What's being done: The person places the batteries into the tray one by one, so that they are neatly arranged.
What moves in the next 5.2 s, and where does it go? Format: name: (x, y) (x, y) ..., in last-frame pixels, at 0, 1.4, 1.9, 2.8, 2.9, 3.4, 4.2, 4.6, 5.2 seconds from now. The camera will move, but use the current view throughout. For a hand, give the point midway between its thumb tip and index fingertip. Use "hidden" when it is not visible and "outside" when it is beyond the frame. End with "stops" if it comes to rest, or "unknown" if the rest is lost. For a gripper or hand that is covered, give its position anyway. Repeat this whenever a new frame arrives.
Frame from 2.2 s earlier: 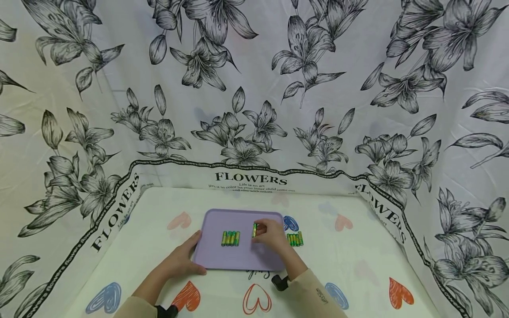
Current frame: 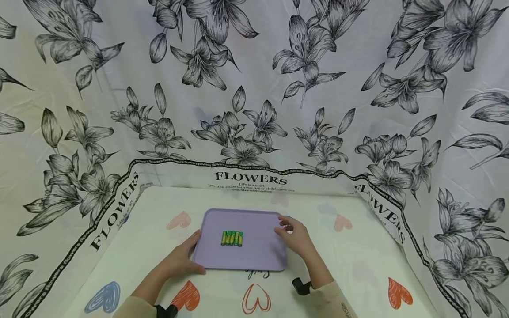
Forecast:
green and gold battery: hidden (302, 239) (299, 235) (259, 231) (255, 231) (245, 238) stops
right hand: (271, 224) (295, 241) (292, 237) (252, 233) (248, 235) (237, 242) (243, 233) (259, 221) (290, 230)

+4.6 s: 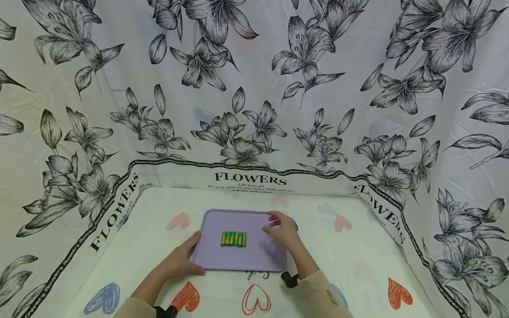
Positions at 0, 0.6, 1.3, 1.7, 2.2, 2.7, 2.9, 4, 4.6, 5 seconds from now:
slim green and gold battery: (297, 240) (297, 240) (297, 240) (300, 237) (281, 229) (256, 234) (251, 238) stops
right hand: (259, 222) (290, 230) (291, 242) (294, 240) (274, 231) (248, 237) (243, 241) (260, 229) (286, 239) (288, 242)

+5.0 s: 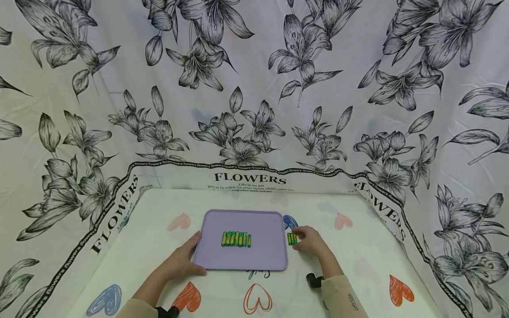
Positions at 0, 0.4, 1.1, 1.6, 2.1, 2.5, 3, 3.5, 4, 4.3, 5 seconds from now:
slim green and gold battery: (295, 238) (297, 238) (278, 229) (252, 238) stops
slim green and gold battery: (292, 238) (292, 238) (292, 238) (292, 238) (292, 238) (292, 238) (292, 238) (293, 238) (293, 232) (284, 228) (257, 237)
right hand: (288, 241) (291, 241) (271, 231) (245, 242) (244, 241) (262, 230) (286, 238) (287, 243) (288, 235) (279, 231) (250, 241)

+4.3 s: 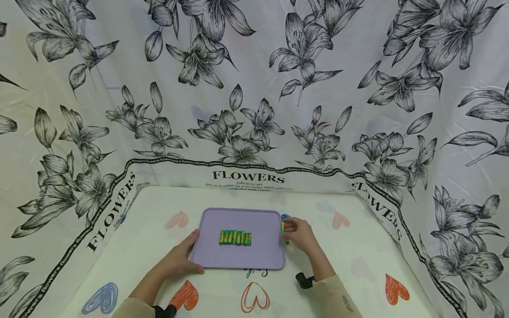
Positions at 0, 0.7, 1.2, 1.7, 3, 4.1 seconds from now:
slim green and gold battery: (282, 227) (255, 236) stops
slim green and gold battery: (288, 241) (288, 241) (288, 241) hidden (287, 233) (256, 238)
right hand: (277, 230) (248, 240) (246, 242) (261, 231) (281, 236) (249, 242)

